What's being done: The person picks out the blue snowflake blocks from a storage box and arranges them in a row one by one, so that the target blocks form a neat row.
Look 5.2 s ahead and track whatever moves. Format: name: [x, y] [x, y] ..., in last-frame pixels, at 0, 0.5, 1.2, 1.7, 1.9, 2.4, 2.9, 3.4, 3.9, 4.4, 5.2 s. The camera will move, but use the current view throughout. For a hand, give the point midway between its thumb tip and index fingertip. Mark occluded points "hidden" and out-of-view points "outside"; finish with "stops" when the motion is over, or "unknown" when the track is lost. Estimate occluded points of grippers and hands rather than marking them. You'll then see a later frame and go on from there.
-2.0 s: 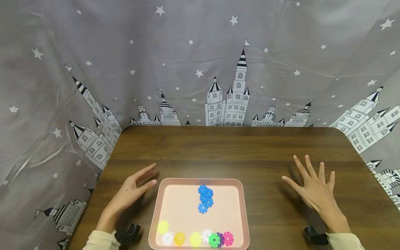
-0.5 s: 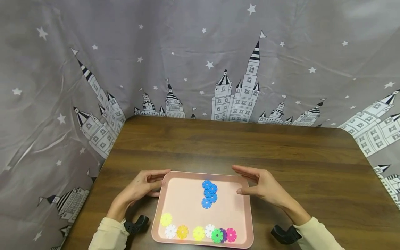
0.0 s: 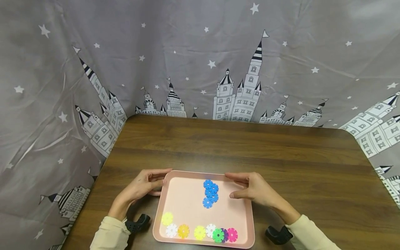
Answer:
blue snowflake block: [214, 188] [214, 188] [214, 188] [211, 188] [209, 187] [202, 188] [196, 189] [199, 188] [208, 188] [203, 189] [195, 191]
blue snowflake block: [208, 184] [208, 184] [208, 184] [208, 184] [208, 184] [208, 184] [208, 184] [208, 184] [208, 184] [195, 185] hidden
right hand: [219, 185] [212, 187] [204, 187] [197, 187] [194, 186] [186, 186] [185, 187] [190, 186] [197, 186] [188, 187] [187, 189]

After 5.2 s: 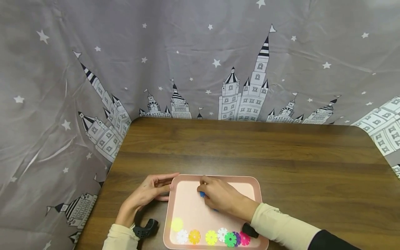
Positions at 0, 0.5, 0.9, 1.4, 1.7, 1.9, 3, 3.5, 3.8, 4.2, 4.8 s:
blue snowflake block: [202, 194] [205, 197] [206, 195] [224, 189] [245, 187] [260, 184] [279, 194] stops
right hand: [194, 193] [196, 196] [198, 196] [214, 188] [234, 184] [250, 181] [267, 190] [268, 189] [266, 182] [246, 183] [223, 184]

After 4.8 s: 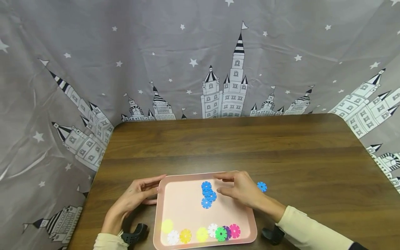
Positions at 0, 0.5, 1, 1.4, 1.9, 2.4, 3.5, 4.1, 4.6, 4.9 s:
blue snowflake block: [206, 186] [206, 186] [206, 187] [206, 187] [206, 187] [206, 188] [255, 178] [280, 183] [277, 187] [277, 187]
right hand: [208, 182] [199, 183] [198, 185] [195, 186] [194, 186] [194, 186] [246, 177] [272, 182] [268, 185] [267, 185]

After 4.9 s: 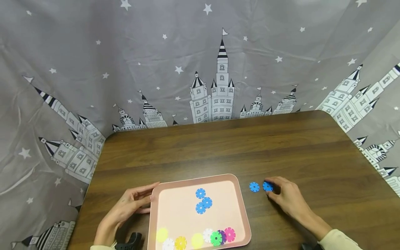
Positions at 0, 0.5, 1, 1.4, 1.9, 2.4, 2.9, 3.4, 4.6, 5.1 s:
blue snowflake block: [207, 203] [207, 203] [207, 203] [207, 203] [207, 203] [207, 204] [211, 200] [231, 189] [285, 179] [284, 183]
right hand: [259, 185] [237, 181] [207, 193] [200, 199] [197, 201] [195, 203] [199, 199] [219, 190] [276, 179] [274, 183]

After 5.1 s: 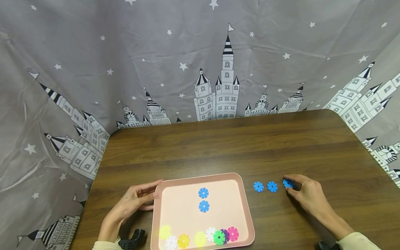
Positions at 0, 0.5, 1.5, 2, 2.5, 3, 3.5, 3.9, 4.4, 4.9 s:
right hand: [278, 183] [277, 183] [257, 177] [230, 180] [212, 186] [199, 188] [196, 187] [194, 191] stops

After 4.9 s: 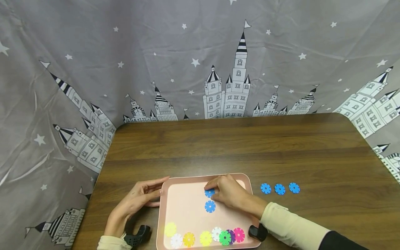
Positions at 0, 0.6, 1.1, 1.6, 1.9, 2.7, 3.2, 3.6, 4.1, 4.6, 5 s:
blue snowflake block: [210, 193] [211, 194] [212, 193] [233, 188] [253, 186] [304, 183] [311, 186] stops
right hand: [201, 191] [200, 194] [201, 193] [221, 187] [241, 184] [291, 181] [298, 183] [298, 184] [300, 182] [271, 179] [237, 186]

